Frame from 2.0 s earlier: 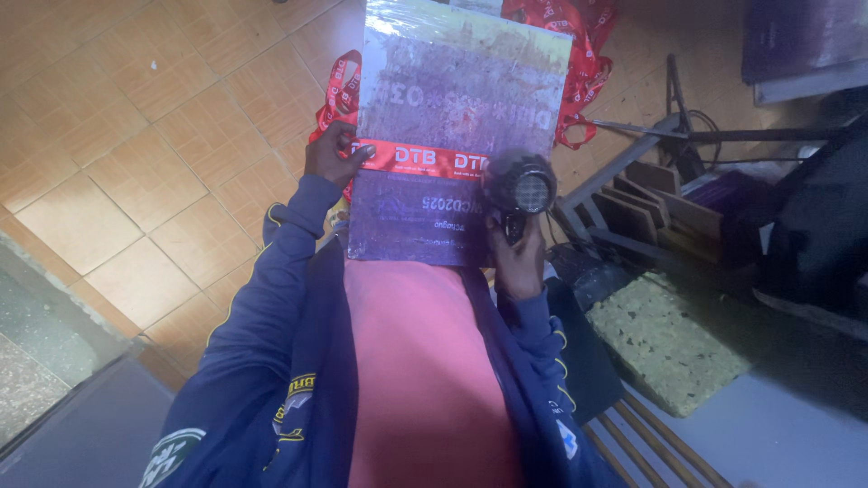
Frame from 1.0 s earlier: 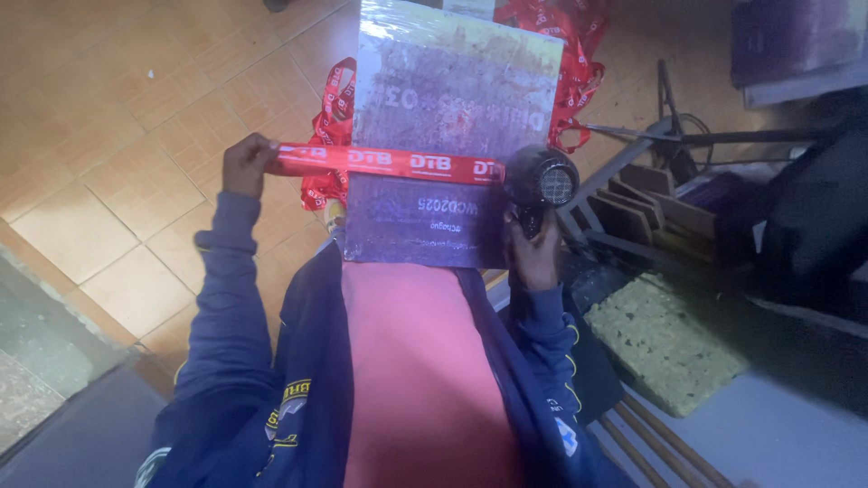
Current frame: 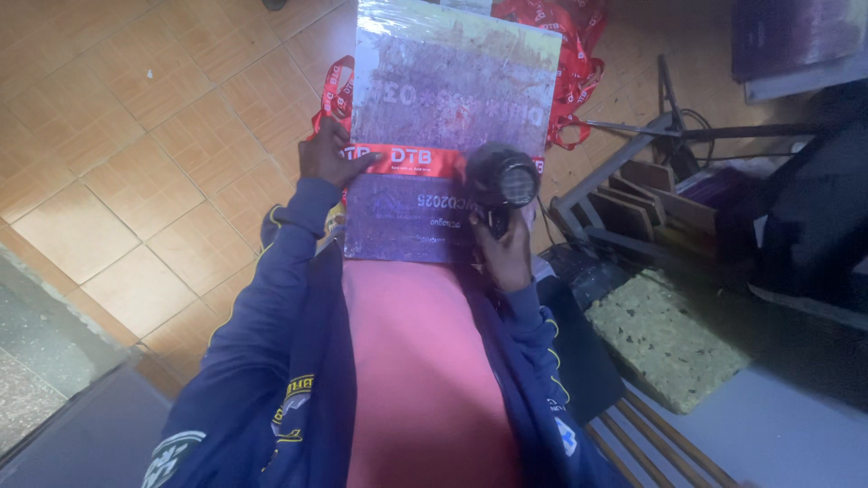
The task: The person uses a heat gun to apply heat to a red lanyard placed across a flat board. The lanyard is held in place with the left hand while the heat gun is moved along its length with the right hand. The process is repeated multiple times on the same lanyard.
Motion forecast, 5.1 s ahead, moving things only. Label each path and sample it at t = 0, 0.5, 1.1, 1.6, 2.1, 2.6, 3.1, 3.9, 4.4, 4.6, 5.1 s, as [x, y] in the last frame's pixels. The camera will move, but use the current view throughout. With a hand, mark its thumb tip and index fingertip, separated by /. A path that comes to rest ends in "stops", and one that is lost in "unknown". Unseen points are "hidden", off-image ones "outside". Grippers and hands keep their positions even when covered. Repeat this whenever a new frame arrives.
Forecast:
black heat gun: [502, 183] [517, 176] [484, 181] [462, 173] [473, 172] [491, 179] [501, 181] [511, 181] [520, 178] [516, 181] [493, 179]
red DTB lanyard ribbon: [423, 161] [437, 164] [420, 162] [404, 162] [412, 162] [417, 160] stops
left hand: [375, 156]/[343, 136] [431, 217]/[430, 172] [401, 179]/[389, 139] [389, 177]/[346, 122] [387, 176]/[345, 122] [368, 158]/[348, 126] [368, 157]/[348, 128] [355, 144]/[346, 144] [356, 145]/[347, 145] [333, 133]/[328, 132] [353, 150]/[338, 150]
right hand: [467, 220]/[486, 199] [487, 210]/[506, 192] [456, 219]/[470, 214] [444, 207]/[456, 202] [448, 211]/[462, 208] [463, 216]/[475, 210] [470, 215]/[482, 212] [482, 215]/[492, 213] [496, 203]/[509, 202] [480, 220]/[496, 203] [464, 215]/[476, 213]

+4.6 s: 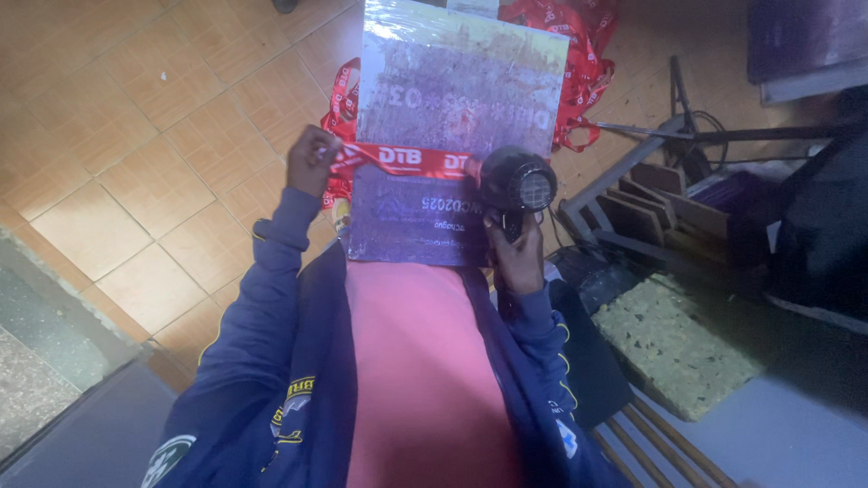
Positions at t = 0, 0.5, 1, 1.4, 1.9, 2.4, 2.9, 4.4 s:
black heat gun: [517, 186] [493, 185] [476, 182] [503, 176] [486, 172] [465, 178] [470, 173] [486, 179]
red DTB lanyard ribbon: [427, 161] [424, 163] [415, 167] [421, 167] [419, 165] [402, 165] [404, 165] [412, 164]
left hand: [337, 137]/[332, 136] [357, 154]/[342, 154] [348, 143]/[335, 145] [355, 159]/[345, 146] [346, 144]/[337, 136] [344, 145]/[335, 133] [337, 137]/[333, 132] [339, 147]/[336, 140]
right hand: [480, 224]/[497, 208] [464, 220]/[476, 218] [452, 217]/[468, 213] [475, 201]/[491, 202] [460, 210]/[473, 207] [445, 208]/[455, 208] [447, 212]/[459, 207] [455, 216]/[467, 216]

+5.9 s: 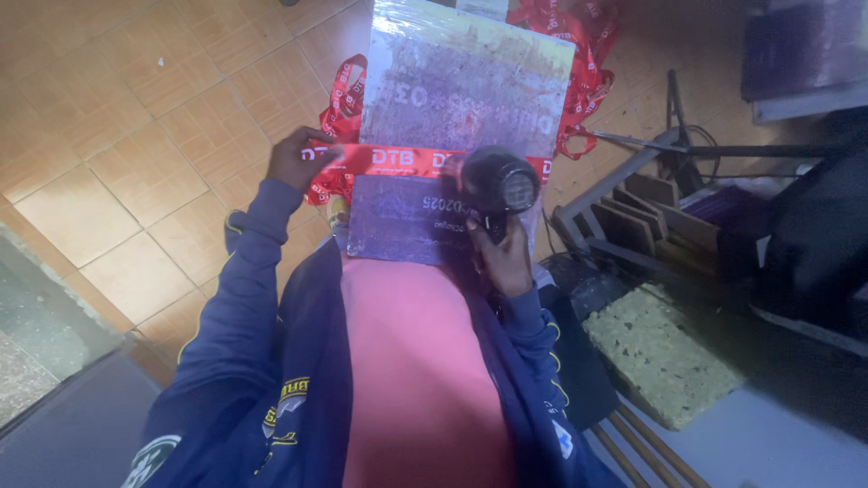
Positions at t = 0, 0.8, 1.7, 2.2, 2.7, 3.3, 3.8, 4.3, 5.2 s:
black heat gun: [499, 186] [504, 176] [480, 180] [454, 184] [482, 179] [494, 184] [496, 177] [502, 177] [498, 186]
red DTB lanyard ribbon: [423, 161] [419, 158] [414, 159] [397, 157] [409, 160] [416, 160] stops
left hand: [343, 152]/[333, 137] [341, 138]/[327, 140] [340, 138]/[332, 135] [350, 139]/[337, 133] [340, 138]/[335, 130] [340, 137]/[330, 128] [334, 151]/[321, 148] [319, 147]/[318, 131] [347, 141]/[341, 145]
right hand: [468, 222]/[479, 218] [473, 206]/[492, 189] [452, 212]/[467, 209] [437, 222]/[448, 216] [455, 221]/[466, 217] [467, 211]/[482, 203] [468, 215]/[481, 204] [467, 213]/[478, 206] [466, 220]/[478, 215]

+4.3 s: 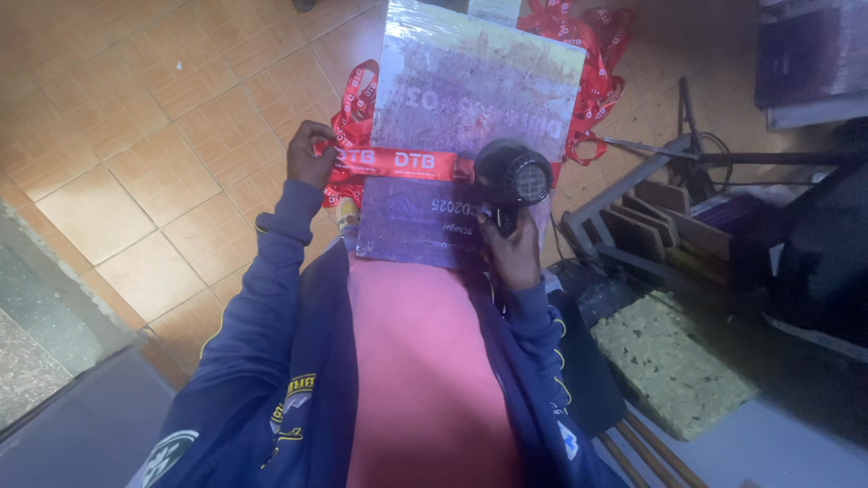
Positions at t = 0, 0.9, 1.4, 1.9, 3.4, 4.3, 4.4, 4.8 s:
black heat gun: [511, 179] [508, 188] [521, 173] [510, 191] [491, 167] [519, 179] stops
left hand: [330, 149]/[330, 133] [358, 144]/[352, 148] [355, 146]/[349, 153] [352, 143]/[343, 141] [361, 151]/[352, 151] [375, 152]/[360, 135] [380, 158]/[365, 148] [360, 146]/[348, 147]
right hand: [477, 214]/[487, 208] [475, 222]/[487, 217] [490, 204]/[512, 184] [479, 221]/[497, 203] [464, 208]/[480, 202] [487, 215]/[509, 195] stops

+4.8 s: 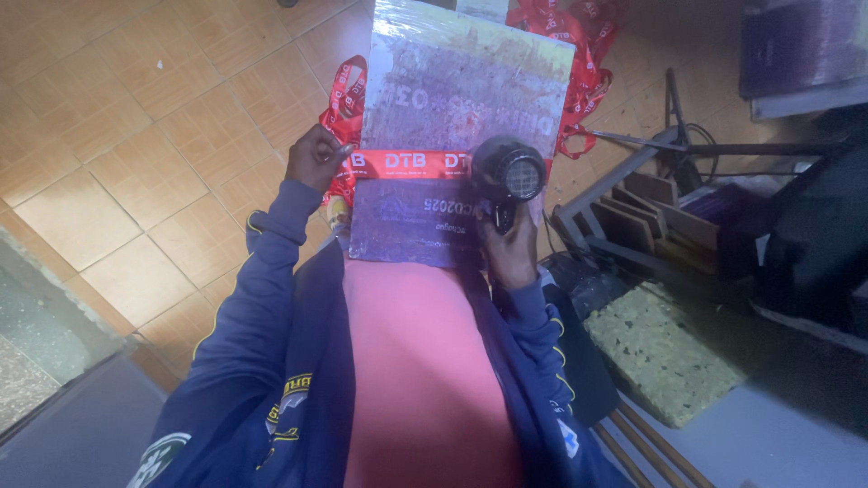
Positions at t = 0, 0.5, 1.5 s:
red DTB lanyard ribbon: [429, 164] [426, 161] [448, 162]
left hand: [350, 144]/[338, 145] [335, 129]/[327, 126] [435, 197]/[433, 150]
right hand: [476, 210]/[498, 187] [483, 205]/[502, 188] [490, 219]/[511, 201]

